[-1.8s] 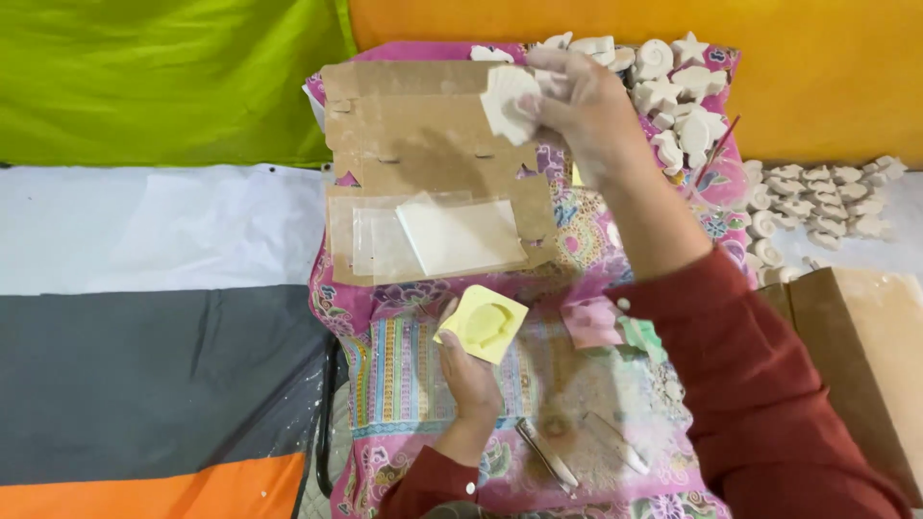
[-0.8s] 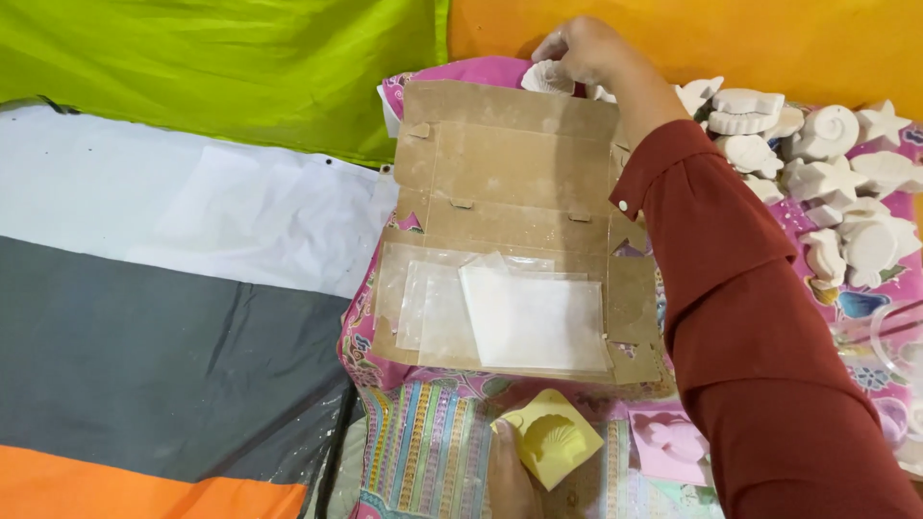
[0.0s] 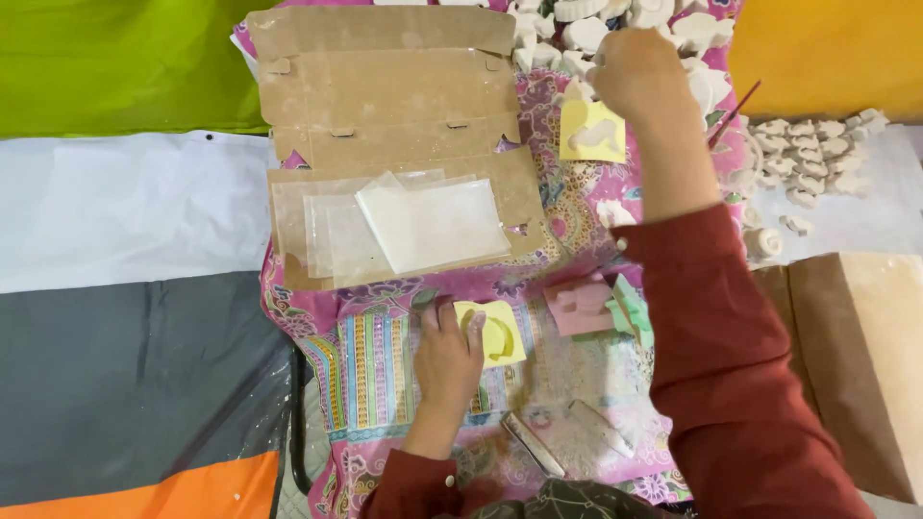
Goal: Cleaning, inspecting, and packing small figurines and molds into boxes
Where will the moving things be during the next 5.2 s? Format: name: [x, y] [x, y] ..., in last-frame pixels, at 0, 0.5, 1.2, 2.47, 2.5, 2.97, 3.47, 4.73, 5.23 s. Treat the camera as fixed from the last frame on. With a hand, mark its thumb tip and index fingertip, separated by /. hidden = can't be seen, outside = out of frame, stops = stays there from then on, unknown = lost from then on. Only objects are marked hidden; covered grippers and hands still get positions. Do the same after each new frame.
clear plastic cup of white powder: hidden hidden hidden hidden hidden hidden hidden [774, 314] [873, 363]
left hand: [476, 315]/[452, 306] [481, 317]/[449, 296] [477, 326]/[473, 305] [470, 325]/[485, 320] [467, 323]/[483, 318] [463, 321]/[440, 310] [468, 331]/[443, 321] unknown
right hand: [606, 78]/[605, 84] [631, 151]/[629, 147] [635, 150]/[630, 156] [616, 145]/[613, 140] [612, 140]/[606, 133] [620, 149]/[620, 154] [534, 442]/[529, 430] [778, 331]/[794, 312] [849, 375]/[841, 379]

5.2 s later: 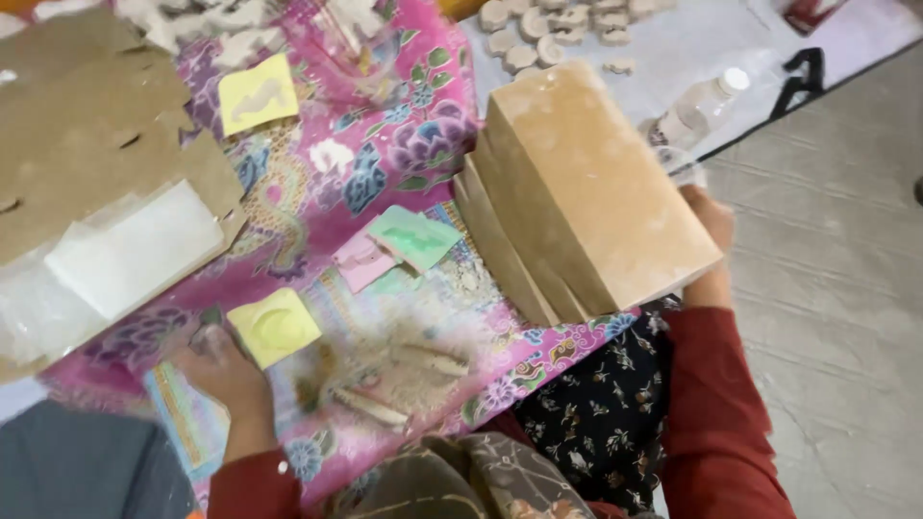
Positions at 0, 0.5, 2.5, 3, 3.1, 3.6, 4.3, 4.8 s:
clear plastic cup of white powder: [681, 173] hidden [317, 271] stops
small plaster-coated mixing cup with stirrer: hidden hidden [630, 172] [722, 192] [781, 238] [511, 390] [407, 306] [407, 306]
left hand: [210, 332]/[196, 324] [263, 309]/[219, 308] unknown

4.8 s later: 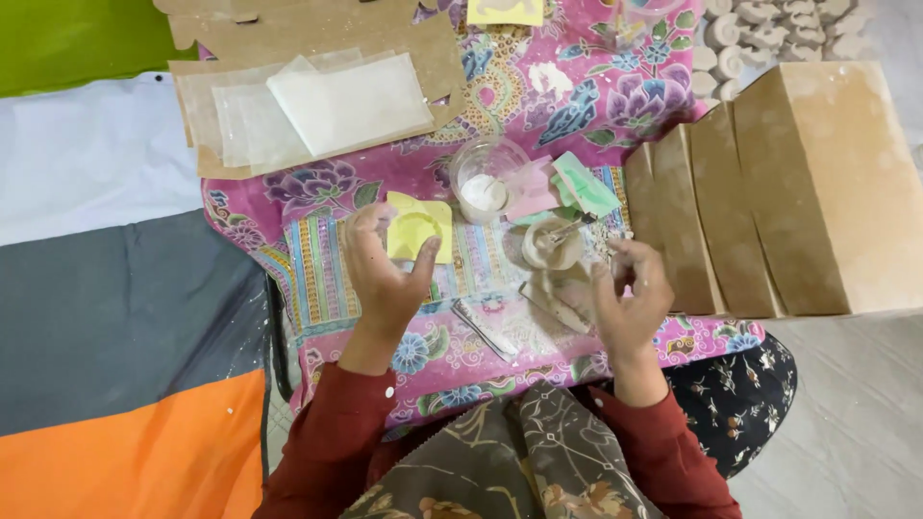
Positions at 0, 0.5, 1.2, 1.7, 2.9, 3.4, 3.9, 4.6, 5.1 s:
clear plastic cup of white powder: [489, 180] [491, 177] [489, 182] [489, 182] [489, 182] [489, 182] [489, 182] [493, 180] [504, 211]
stack of brown cardboard boxes: [779, 195] [779, 195] [779, 195] [779, 195] [787, 188] [782, 174] stops
left hand: [439, 236]/[397, 208] [506, 212]/[441, 125] [501, 233]/[432, 170] [690, 268]/[666, 215] [661, 125]/[635, 134] [640, 139]/[616, 141] [723, 284]/[671, 236] [526, 200]/[442, 144] [546, 242]/[501, 184]
right hand: [598, 256]/[611, 237] [520, 175]/[531, 163] [579, 291]/[590, 274] [732, 330]/[819, 326] [688, 296]/[800, 283] [719, 282]/[809, 246] [769, 321]/[891, 310] [523, 172]/[531, 167] [515, 202]/[520, 214]

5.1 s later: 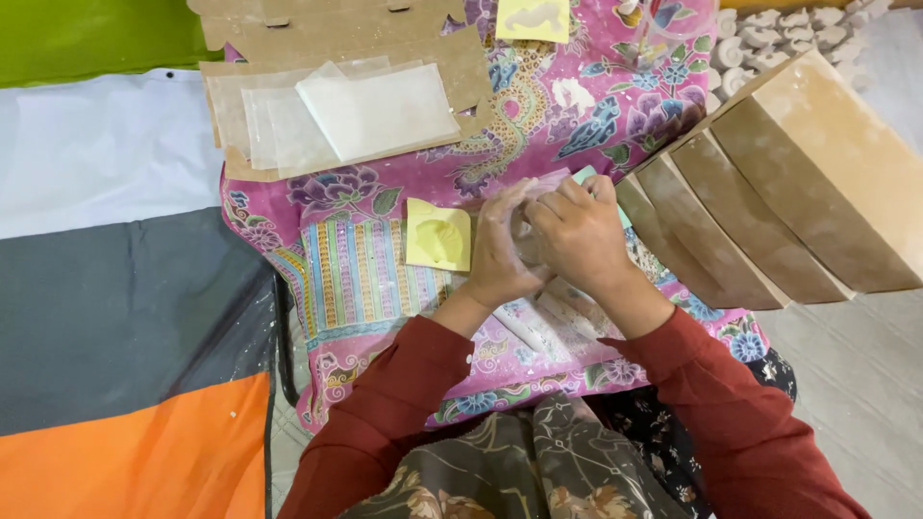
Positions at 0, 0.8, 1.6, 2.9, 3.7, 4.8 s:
clear plastic cup of white powder: [525, 219] [541, 227] [505, 199] [503, 201] [510, 217] [505, 202]
small spoon: hidden [547, 228] [614, 250] [580, 271] hidden [591, 254]
left hand: [564, 251]/[525, 193] [568, 249]/[530, 196] [547, 224]/[470, 171] [544, 223]/[471, 172] [552, 245]/[532, 218] [542, 222]/[478, 169]
right hand: [535, 210]/[539, 223] [557, 209]/[552, 206] [679, 245]/[676, 241] [600, 288]/[597, 281] [534, 239]/[530, 236] [636, 268]/[635, 257]

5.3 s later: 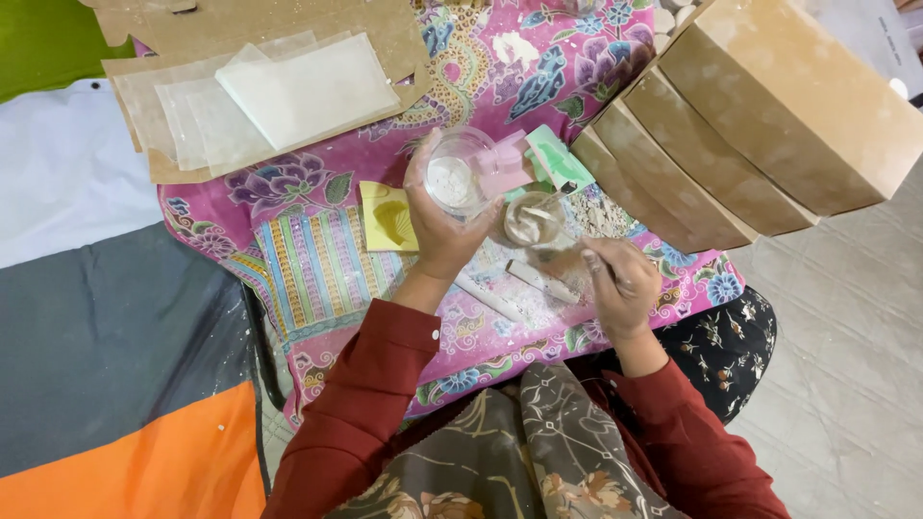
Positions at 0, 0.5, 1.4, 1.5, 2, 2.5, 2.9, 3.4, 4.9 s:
clear plastic cup of white powder: [460, 172] [481, 190] [473, 189] [469, 189] [482, 183] [481, 182] [492, 190] [482, 191] [463, 171]
small spoon: [548, 235] hidden hidden hidden [514, 190] [551, 198] [502, 205] hidden [544, 197]
left hand: [503, 189]/[426, 142] [529, 231]/[475, 170] [524, 220]/[503, 182] [516, 215]/[499, 178] [509, 201]/[455, 149] [514, 200]/[455, 145] [517, 213]/[471, 153] [518, 220]/[492, 177] [502, 190]/[426, 141]
right hand: [583, 250]/[579, 243] [490, 193]/[487, 195] [505, 199]/[500, 192] [511, 199]/[507, 190] [563, 200]/[558, 190] [604, 209]/[600, 198] [531, 196]/[532, 186] [500, 212]/[496, 206] [591, 217]/[591, 203]

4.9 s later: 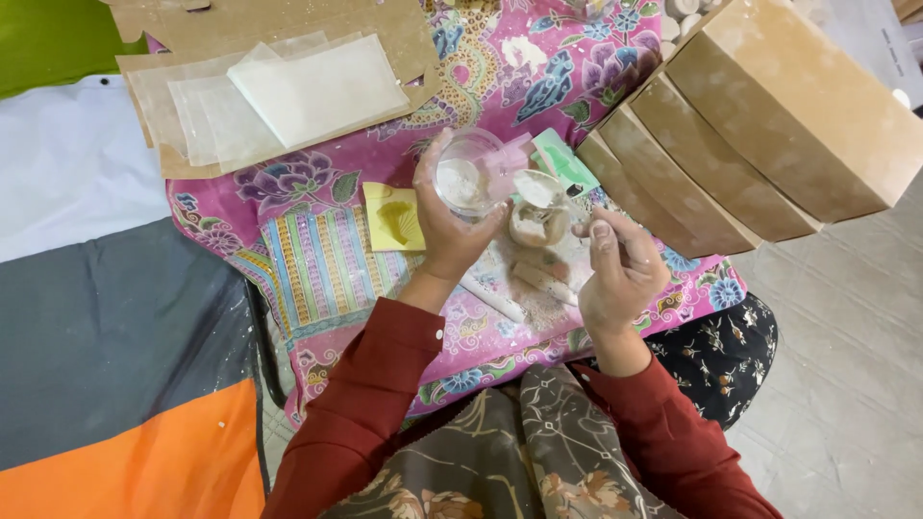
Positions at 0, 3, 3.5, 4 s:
clear water bottle with white cap: hidden [854, 151] [831, 211] [766, 381]
right hand: [597, 221]/[597, 207] [883, 130]/[906, 150] unknown

